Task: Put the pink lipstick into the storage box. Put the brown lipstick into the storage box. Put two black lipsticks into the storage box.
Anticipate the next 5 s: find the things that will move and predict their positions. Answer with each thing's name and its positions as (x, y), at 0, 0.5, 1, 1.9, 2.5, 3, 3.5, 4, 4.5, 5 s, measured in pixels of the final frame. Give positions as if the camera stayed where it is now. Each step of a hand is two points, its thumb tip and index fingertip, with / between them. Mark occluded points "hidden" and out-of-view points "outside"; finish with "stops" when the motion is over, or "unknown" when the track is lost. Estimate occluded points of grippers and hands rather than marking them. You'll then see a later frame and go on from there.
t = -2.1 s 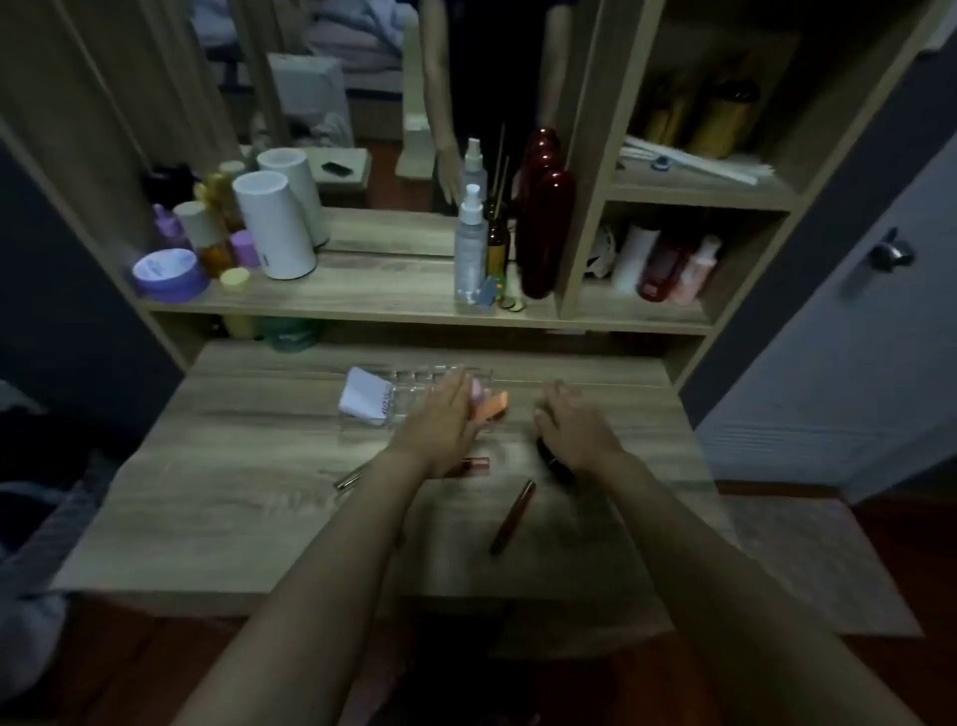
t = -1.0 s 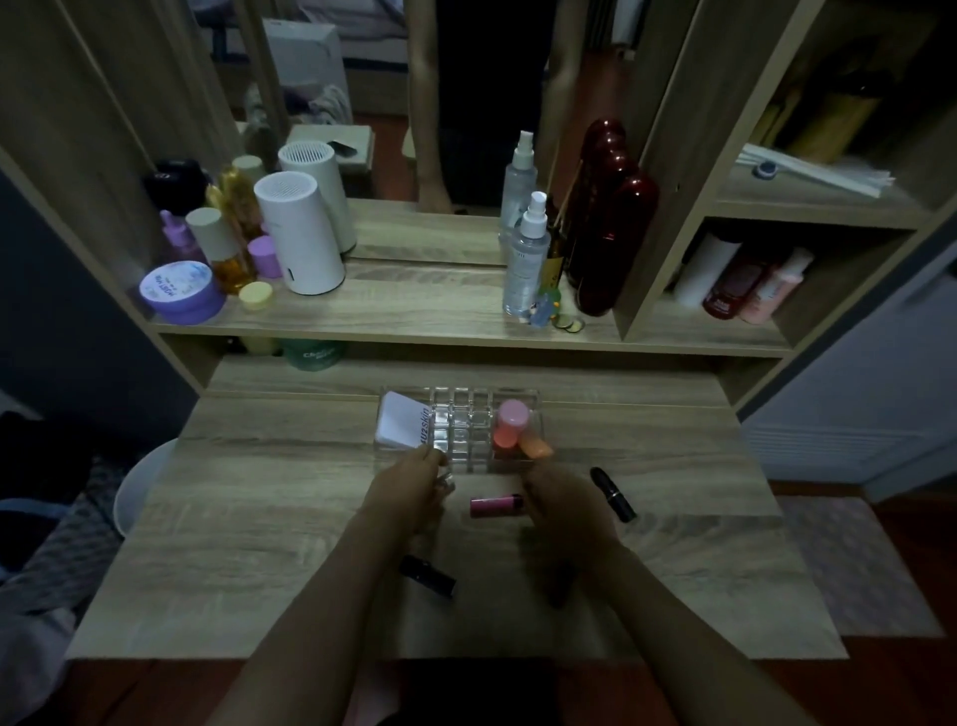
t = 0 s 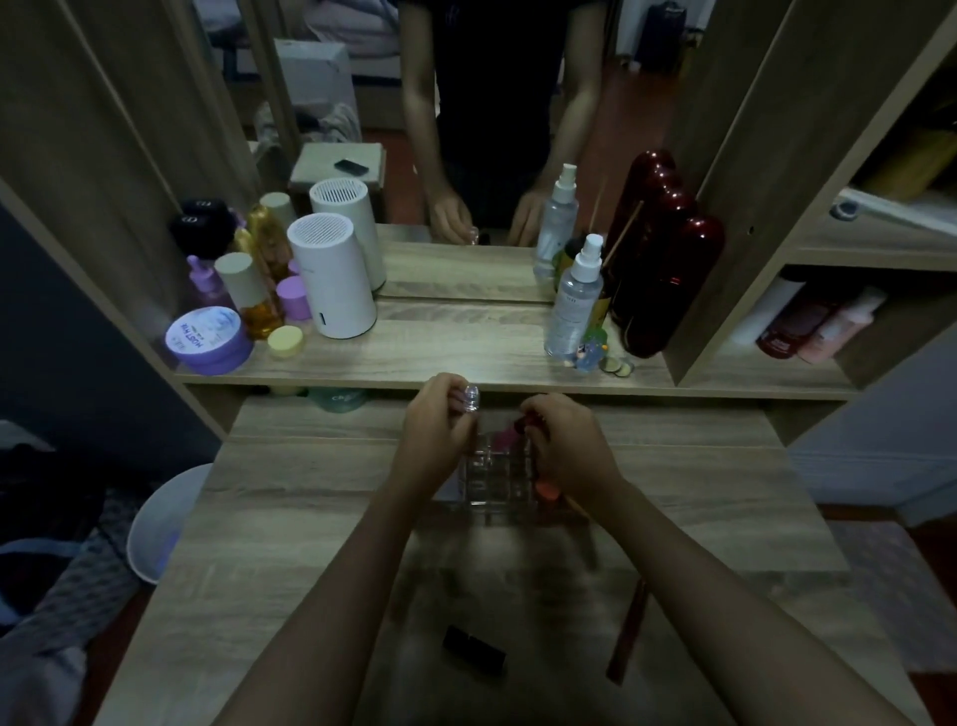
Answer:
silver-capped lip gloss: (470, 401) (478, 409) (477, 421) (479, 430) stops
slim brown lipstick: (628, 632) (628, 632) (628, 632) (634, 641) (637, 439) (531, 434) stops
square black lipstick: (474, 650) (474, 650) (474, 650) (474, 650) (474, 650) (468, 645) (472, 653) (464, 568) (460, 495) (450, 489)
bullet-shaped black lipstick: (667, 549) (667, 549) (667, 549) (667, 549) (667, 549) hidden hidden hidden (666, 552) (643, 546)
left hand: (470, 409)/(472, 395) (478, 420)/(486, 401) (473, 430)/(476, 408) (472, 440)/(460, 400) (469, 538)/(476, 528) (457, 645)/(466, 602) (451, 659)/(471, 626) (454, 576)/(461, 553) (452, 505)/(456, 482) (444, 494)/(450, 478)
right hand: (533, 425)/(523, 409) (507, 428)/(498, 421) (501, 434)/(490, 425) (626, 609)/(639, 598) (647, 435)/(646, 403) (543, 426)/(537, 409) (529, 437)/(524, 423) (562, 435)/(562, 398) (671, 595)/(680, 560) (638, 576)/(656, 513)

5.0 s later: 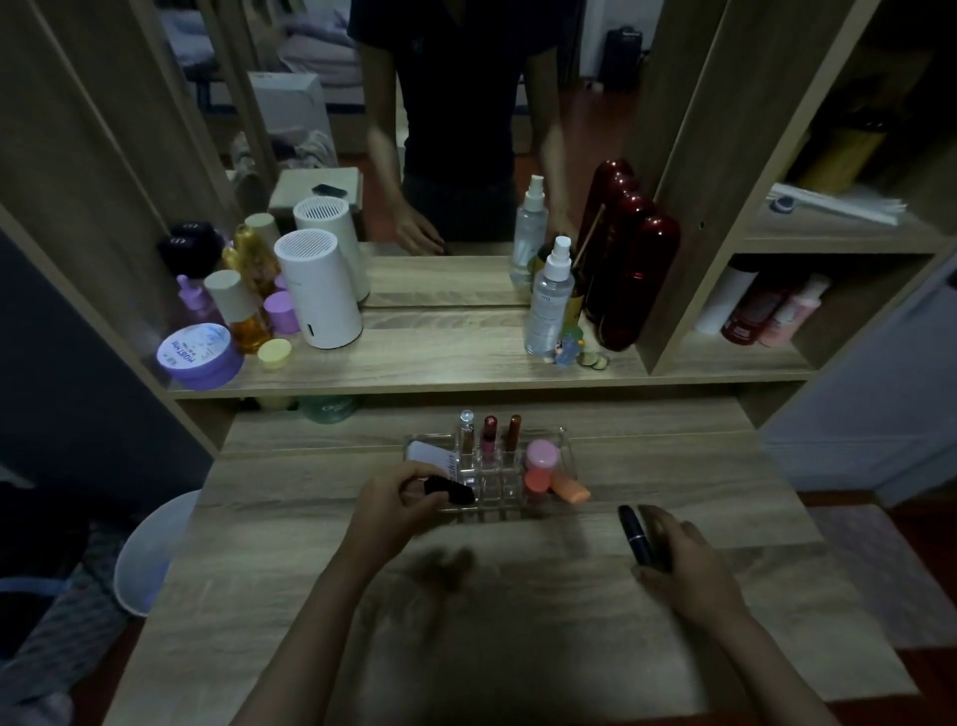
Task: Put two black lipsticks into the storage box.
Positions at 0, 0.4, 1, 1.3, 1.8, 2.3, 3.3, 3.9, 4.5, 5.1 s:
square black lipstick: (449, 489) (429, 484) (456, 450) (455, 458) (467, 457) (472, 457) (474, 474) (474, 473) hidden hidden
bullet-shaped black lipstick: (637, 539) (644, 528) (527, 433) (531, 429) (555, 449) (518, 451) (502, 468) stops
left hand: (443, 495)/(449, 479) (431, 475)/(437, 466) (460, 464)/(455, 444) (448, 468)/(454, 443) (463, 456)/(455, 442) (469, 458)/(468, 437) (472, 473)/(473, 454) (472, 479)/(464, 443) (488, 430)/(472, 421) (479, 437)/(475, 422)
right hand: (634, 568)/(647, 506) (655, 546)/(652, 532) (538, 438)/(531, 418) (538, 437)/(528, 439) (530, 436)/(525, 432) (506, 444)/(508, 441) (498, 463)/(495, 443) (523, 426)/(524, 418) (517, 425)/(519, 416) (570, 456)/(578, 437)

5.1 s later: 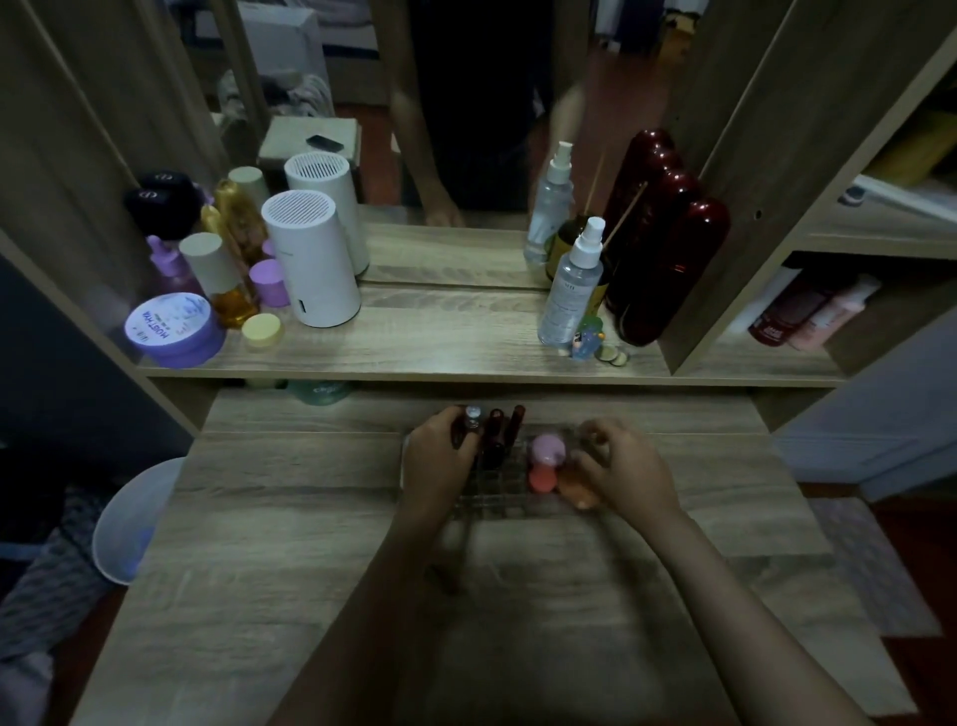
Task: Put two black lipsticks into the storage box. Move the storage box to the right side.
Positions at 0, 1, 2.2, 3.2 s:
orange cosmetic tube: (577, 491) (580, 475) (599, 486) (599, 486)
left hand: (476, 426)/(472, 410) (475, 445)/(447, 406) (374, 464)/(410, 459) (429, 492)/(475, 488)
right hand: (573, 451)/(582, 430) (595, 489)/(583, 464) (658, 465)/(591, 463) (712, 493)/(644, 485)

